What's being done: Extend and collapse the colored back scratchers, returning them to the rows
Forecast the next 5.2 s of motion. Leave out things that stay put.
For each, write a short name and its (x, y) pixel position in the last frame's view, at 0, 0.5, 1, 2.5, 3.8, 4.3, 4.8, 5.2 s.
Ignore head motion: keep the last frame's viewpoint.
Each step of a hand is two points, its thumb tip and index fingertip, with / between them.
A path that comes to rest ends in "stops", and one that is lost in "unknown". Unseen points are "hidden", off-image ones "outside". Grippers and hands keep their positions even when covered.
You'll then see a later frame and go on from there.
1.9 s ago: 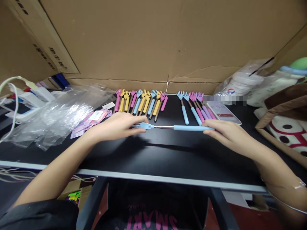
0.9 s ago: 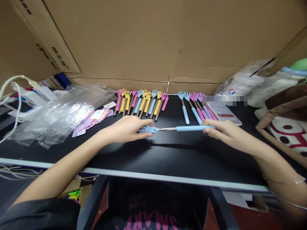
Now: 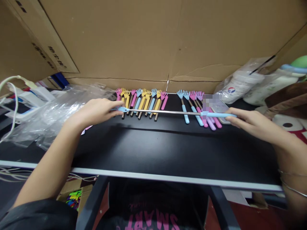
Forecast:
blue telescopic back scratcher: (177, 112) (181, 126) (176, 114) (176, 131) (178, 127) (177, 119) (175, 119) (178, 116)
left hand: (124, 113)/(123, 108) (153, 128)/(150, 123) (120, 113)/(120, 110) (148, 132)/(148, 131) (148, 126)/(149, 121) (136, 120)/(135, 115) (127, 120)/(126, 120) (134, 119)/(133, 118)
right hand: (223, 120)/(227, 123) (206, 130)/(207, 132) (228, 119)/(229, 122) (201, 133)/(203, 135) (205, 127)/(204, 128) (216, 121)/(217, 124) (223, 121)/(223, 122) (223, 118)/(227, 123)

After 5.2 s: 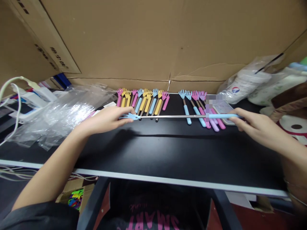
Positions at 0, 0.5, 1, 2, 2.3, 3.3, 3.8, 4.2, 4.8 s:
blue telescopic back scratcher: (179, 116) (179, 132) (179, 131) (175, 112) (174, 103) (184, 108) (178, 118) (181, 123) (178, 109)
left hand: (134, 120)/(133, 118) (155, 135)/(155, 132) (142, 133)/(136, 134) (120, 106)/(117, 105) (116, 95)/(116, 96) (126, 106)/(122, 107) (141, 113)/(138, 114) (152, 120)/(149, 120) (128, 102)/(124, 105)
right hand: (226, 119)/(231, 124) (205, 133)/(203, 134) unknown

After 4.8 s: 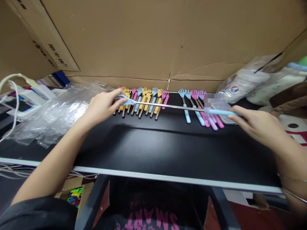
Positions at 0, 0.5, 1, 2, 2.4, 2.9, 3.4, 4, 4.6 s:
blue telescopic back scratcher: (177, 107) (180, 123) (178, 112) (181, 118) (179, 119) (180, 125) (179, 118) (179, 128) (207, 111)
left hand: (128, 100)/(123, 103) (151, 118)/(148, 120) (127, 104)/(124, 106) (135, 111)/(131, 114) (138, 113)/(134, 115) (150, 120)/(147, 122) (130, 111)/(126, 113) (153, 125)/(150, 126) (145, 120)/(145, 119)
right hand: (227, 116)/(231, 120) (205, 127)/(203, 126) (224, 119)/(226, 122) (220, 122)/(219, 123) (212, 125)/(212, 127) (208, 128)/(206, 127) (220, 122)/(221, 124) (204, 130)/(200, 129) (230, 117)/(225, 110)

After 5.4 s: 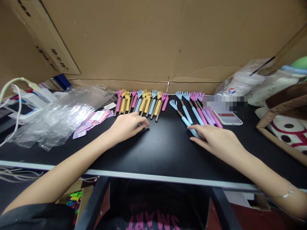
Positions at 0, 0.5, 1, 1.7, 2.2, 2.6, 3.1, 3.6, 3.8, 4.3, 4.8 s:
blue telescopic back scratcher: (184, 119) (180, 114) (179, 108) (182, 108) stops
pink claw with metal shaft: (160, 108) (160, 108) (160, 108) (160, 108) (162, 109) (169, 123) (174, 142) (171, 133) (171, 132) (165, 131) (153, 116)
pink handle sleeve: (165, 104) (165, 104) (165, 104) (165, 104) (166, 105) (173, 119) (177, 139) (182, 132) (183, 124) (191, 124) (199, 120)
left hand: (144, 125)/(146, 126) (146, 126)/(147, 128) (145, 125)/(146, 128) (146, 125)/(148, 127) (146, 123)/(150, 125) (146, 124)/(150, 127) (158, 136)/(163, 136) (165, 136)/(166, 134) (164, 132)/(165, 131) (169, 132)/(167, 129) (157, 116)/(155, 113)
right hand: (192, 135)/(191, 129) (183, 131)/(179, 123) (183, 121)/(178, 116) (174, 111)/(171, 107) (161, 108)/(164, 105) (168, 123)/(170, 119) (173, 141)/(170, 139) (174, 131)/(173, 133) (179, 124)/(177, 121) (181, 117)/(179, 115) (190, 110)/(188, 108)

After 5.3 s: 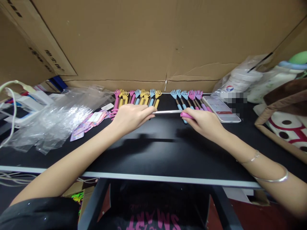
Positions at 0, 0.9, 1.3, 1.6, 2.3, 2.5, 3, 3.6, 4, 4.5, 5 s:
pink claw with metal shaft: (148, 113) (149, 117) (149, 118) (151, 120) (151, 120) (151, 120) (152, 121) (149, 119) (150, 121) (155, 125) (153, 121)
pink handle sleeve: (194, 118) (193, 121) (193, 122) (193, 121) (193, 122) (193, 122) (193, 121) (192, 127) (191, 128) (192, 123) (193, 124)
left hand: (154, 114)/(150, 112) (155, 119)/(152, 116) (156, 120)/(153, 118) (156, 121)/(154, 119) (157, 122)/(154, 120) (156, 121)/(153, 124) (158, 122)/(156, 125) (157, 120)/(155, 118) (158, 123)/(152, 121) (160, 125)/(157, 132) (160, 123)/(157, 121)
right hand: (183, 116)/(184, 119) (181, 121)/(181, 122) (181, 122)/(181, 122) (181, 122)/(181, 122) (182, 121)/(181, 121) (182, 120)/(181, 119) (182, 119)/(181, 117) (178, 128)/(176, 128) (178, 127)/(177, 133) (179, 123)/(182, 123) (180, 125)/(182, 125)

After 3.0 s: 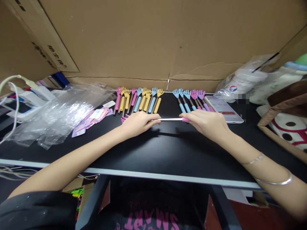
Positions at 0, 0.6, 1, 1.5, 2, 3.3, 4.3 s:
pink handle sleeve: (196, 120) (194, 126) (193, 128) (195, 122) (195, 123) (187, 116) (186, 121)
left hand: (159, 121)/(158, 124) (159, 118)/(156, 117) (160, 122)/(154, 120) (161, 124)/(158, 131) (162, 122)/(159, 120) (155, 117)/(153, 117) (158, 120)/(158, 116)
right hand: (185, 118)/(183, 116) (180, 127)/(177, 127) (180, 127)/(179, 132) (181, 123)/(184, 122) (182, 124)/(183, 125) (186, 118)/(188, 117) (183, 121)/(186, 127)

